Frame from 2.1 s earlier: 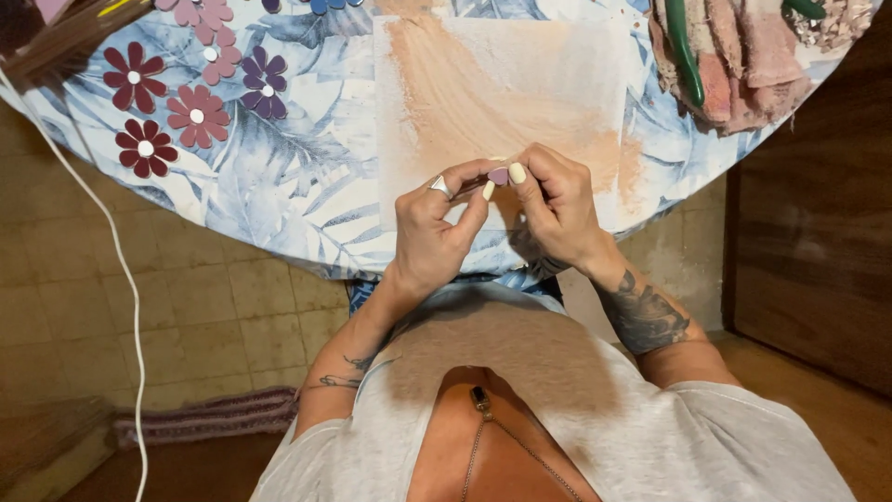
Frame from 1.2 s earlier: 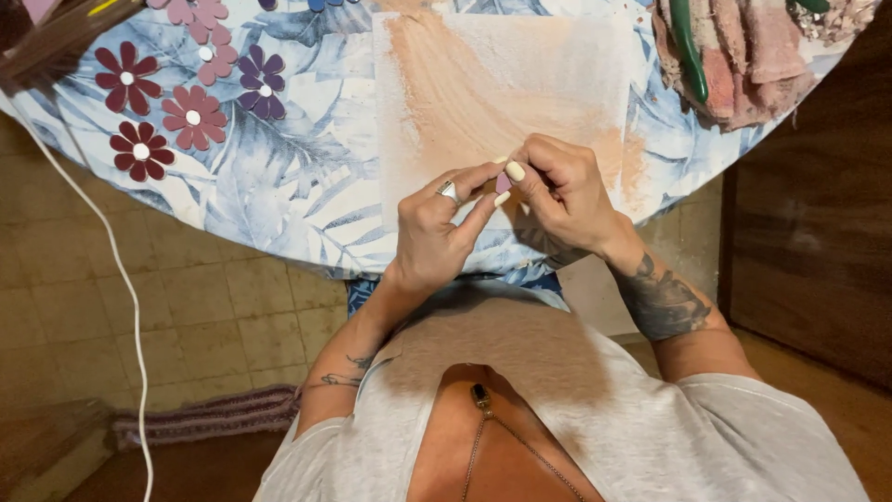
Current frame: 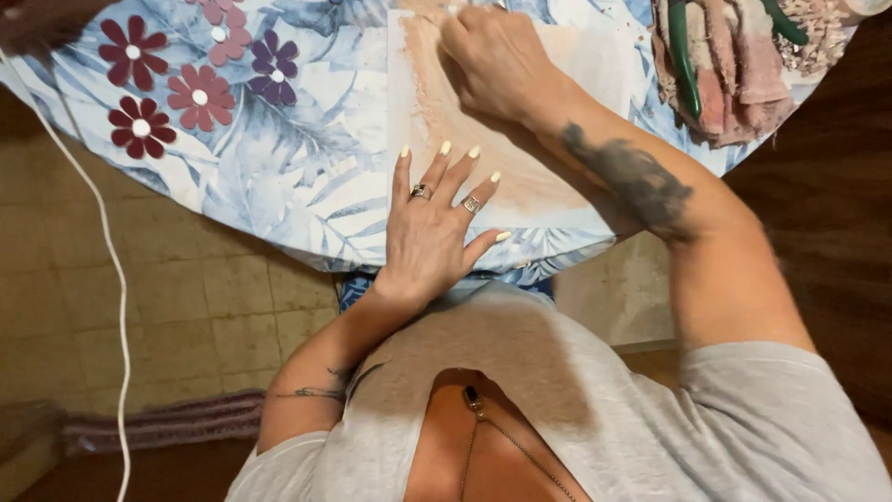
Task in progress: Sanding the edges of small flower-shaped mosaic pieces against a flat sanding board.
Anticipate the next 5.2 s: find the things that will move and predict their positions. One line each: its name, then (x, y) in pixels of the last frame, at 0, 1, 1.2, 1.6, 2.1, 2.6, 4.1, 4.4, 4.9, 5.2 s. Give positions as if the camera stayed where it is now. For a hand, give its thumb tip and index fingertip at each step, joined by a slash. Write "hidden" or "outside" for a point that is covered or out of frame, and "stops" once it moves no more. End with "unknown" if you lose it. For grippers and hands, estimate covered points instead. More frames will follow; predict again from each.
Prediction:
small mauve petal tile: hidden (505, 161) (501, 166) (493, 170) (430, 180) (245, 37) (194, 38) stops
small mauve petal tile: hidden hidden hidden hidden hidden hidden hidden hidden (293, 64) (419, 113)
left hand: (501, 231)/(495, 179) (484, 192)/(497, 147) (480, 196)/(490, 151) (473, 201)/(483, 156) (422, 200)/(406, 140) (277, 171)/(272, 137) (288, 161)/(278, 133) (289, 159)/(279, 132) (307, 150)/(277, 110) (405, 137)/(392, 92)
right hand: (449, 46)/(465, 47) (533, 138)/(533, 163) (544, 144)/(545, 163) (502, 186)/(524, 165) (427, 169)/(423, 161) (246, 27)/(247, 16) (226, 23)/(210, 14) (220, 18)/(220, 8) (292, 51)/(295, 48) (422, 106)/(427, 80)

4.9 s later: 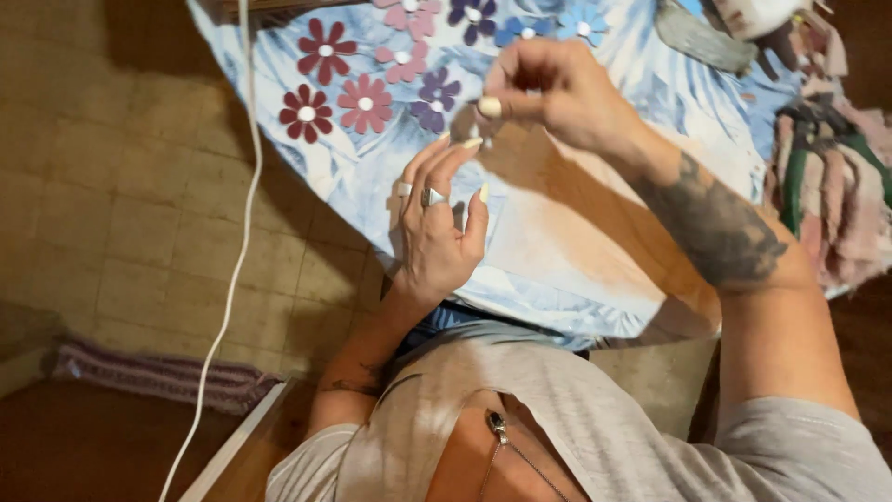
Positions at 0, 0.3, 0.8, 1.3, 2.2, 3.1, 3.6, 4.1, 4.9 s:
small mauve petal tile: (482, 112) (576, 185) (618, 216) (610, 226) hidden (652, 273) (645, 276) hidden hidden
left hand: (474, 188)/(469, 150) (561, 202)/(570, 164) (621, 219)/(625, 208) (616, 233)/(621, 215) (601, 317)/(602, 263) (629, 282)/(650, 254) (631, 290)/(643, 267) (602, 321)/(613, 265) (604, 328)/(607, 267)
right hand: (485, 101)/(492, 101) (582, 181)/(594, 160) (627, 207)/(639, 188) (615, 225)/(611, 238) (652, 228)/(652, 235) (658, 266)/(654, 284) (656, 272)/(655, 279) (617, 157)/(613, 170) (588, 120)/(601, 132)

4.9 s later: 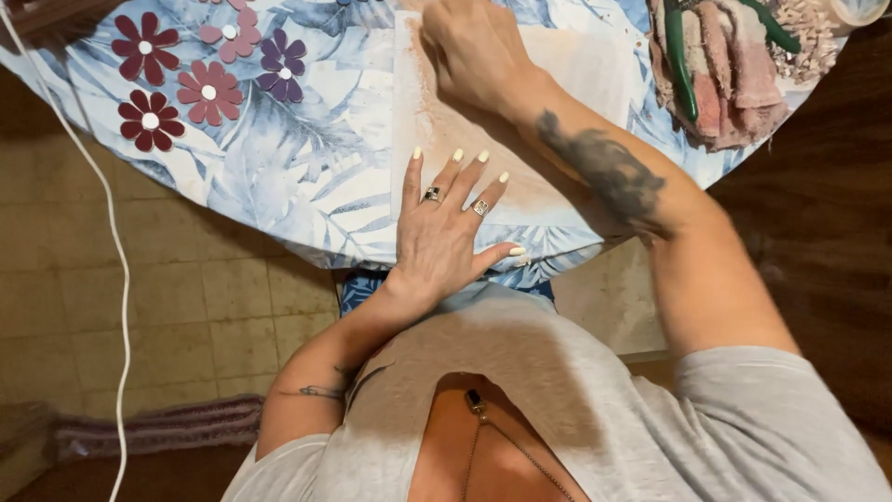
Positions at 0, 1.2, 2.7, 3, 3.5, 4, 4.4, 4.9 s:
left hand: (518, 244)/(503, 182) (508, 184)/(505, 158) (488, 271)/(476, 206) (494, 277)/(479, 207) (495, 276)/(479, 204) (487, 278)/(478, 204) (488, 253)/(473, 194) (495, 194)/(500, 167)
right hand: (432, 33)/(449, 41) (507, 169)/(514, 185) (452, 157)/(460, 145) (568, 196)/(574, 186) (539, 199)/(550, 189) (389, 97)/(420, 95) (575, 191)/(578, 177) (503, 176)/(509, 195)

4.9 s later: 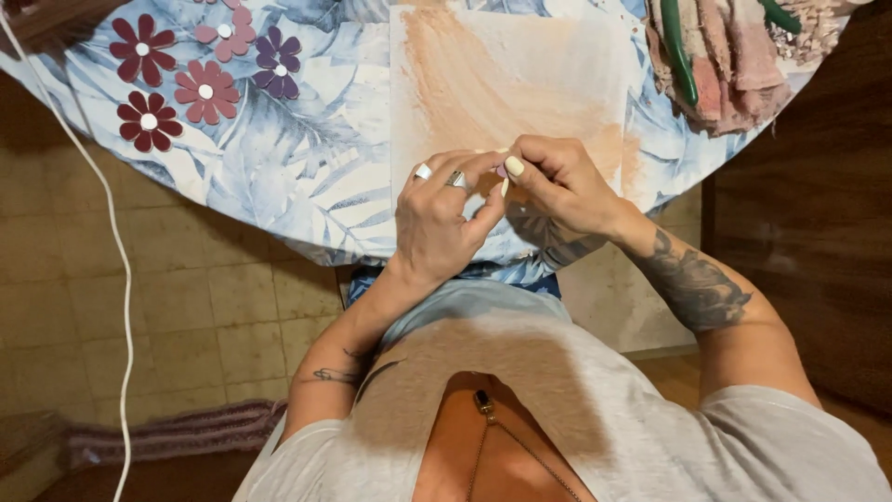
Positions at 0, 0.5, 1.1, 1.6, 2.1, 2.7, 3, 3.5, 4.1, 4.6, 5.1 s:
left hand: (498, 187)/(502, 158) (488, 219)/(485, 183) (488, 266)/(474, 199) (486, 268)/(475, 196) (485, 230)/(473, 181) (501, 182)/(499, 161) (498, 216)/(486, 175) (487, 240)/(477, 186) (490, 253)/(479, 182) (495, 240)/(477, 186) (493, 244)/(478, 183)
right hand: (506, 168)/(512, 187) (549, 188)/(557, 183) (434, 126)/(458, 126) (417, 76)/(428, 79) (560, 166)/(552, 157) (506, 163)/(516, 182) (549, 180)/(562, 176) (405, 68)/(424, 76) (424, 60)/(424, 50) (583, 170)/(584, 155) (475, 157)/(486, 151)

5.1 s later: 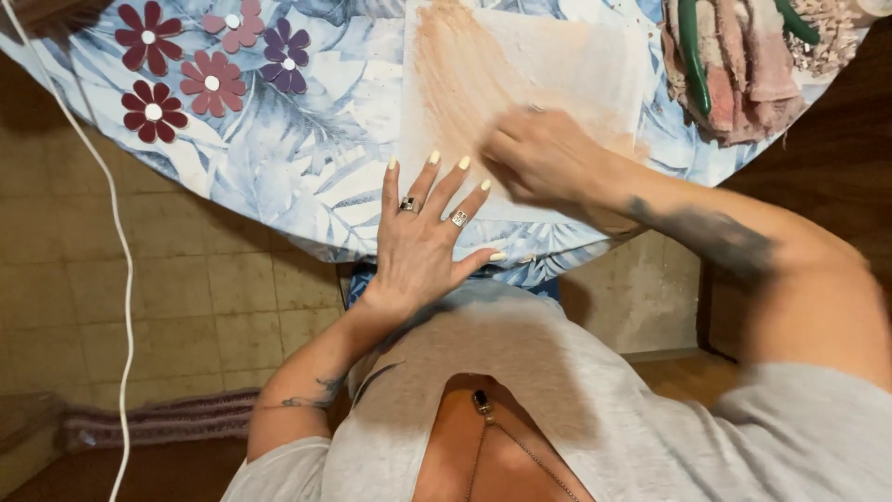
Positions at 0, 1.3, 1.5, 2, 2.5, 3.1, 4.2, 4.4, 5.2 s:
left hand: (500, 249)/(487, 188) (503, 262)/(487, 189) (503, 264)/(487, 192) (505, 274)/(490, 188) (504, 276)/(486, 193) (525, 205)/(518, 164) (497, 256)/(490, 200) stops
right hand: (484, 161)/(496, 154) (465, 128)/(487, 131) (574, 205)/(575, 192) (459, 124)/(468, 117) (591, 201)/(597, 196) (528, 176)/(531, 193) (450, 82)/(468, 100) (576, 198)/(578, 205) (570, 200)/(579, 193)

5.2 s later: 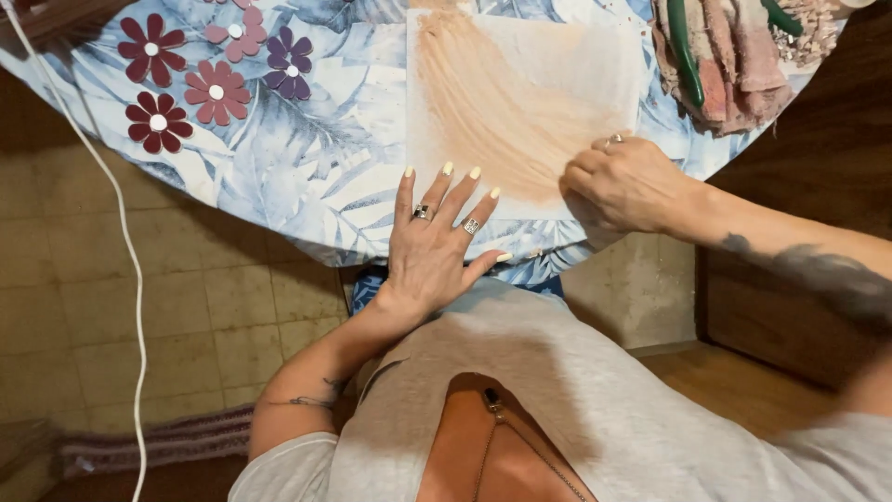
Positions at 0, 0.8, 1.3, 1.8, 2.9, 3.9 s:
small mauve petal tile: hidden hidden (517, 151) (514, 157) (501, 169) (504, 181)
left hand: (507, 249)/(495, 196) (518, 218)/(510, 159) (508, 165)/(525, 125) (503, 168)/(518, 128) (492, 185)/(495, 154) (511, 190)/(507, 160)
right hand: (572, 192)/(580, 186) (570, 166)/(572, 167) (521, 145)/(523, 177) (520, 146)/(516, 179) (506, 151)/(510, 183) (515, 158)/(532, 200)

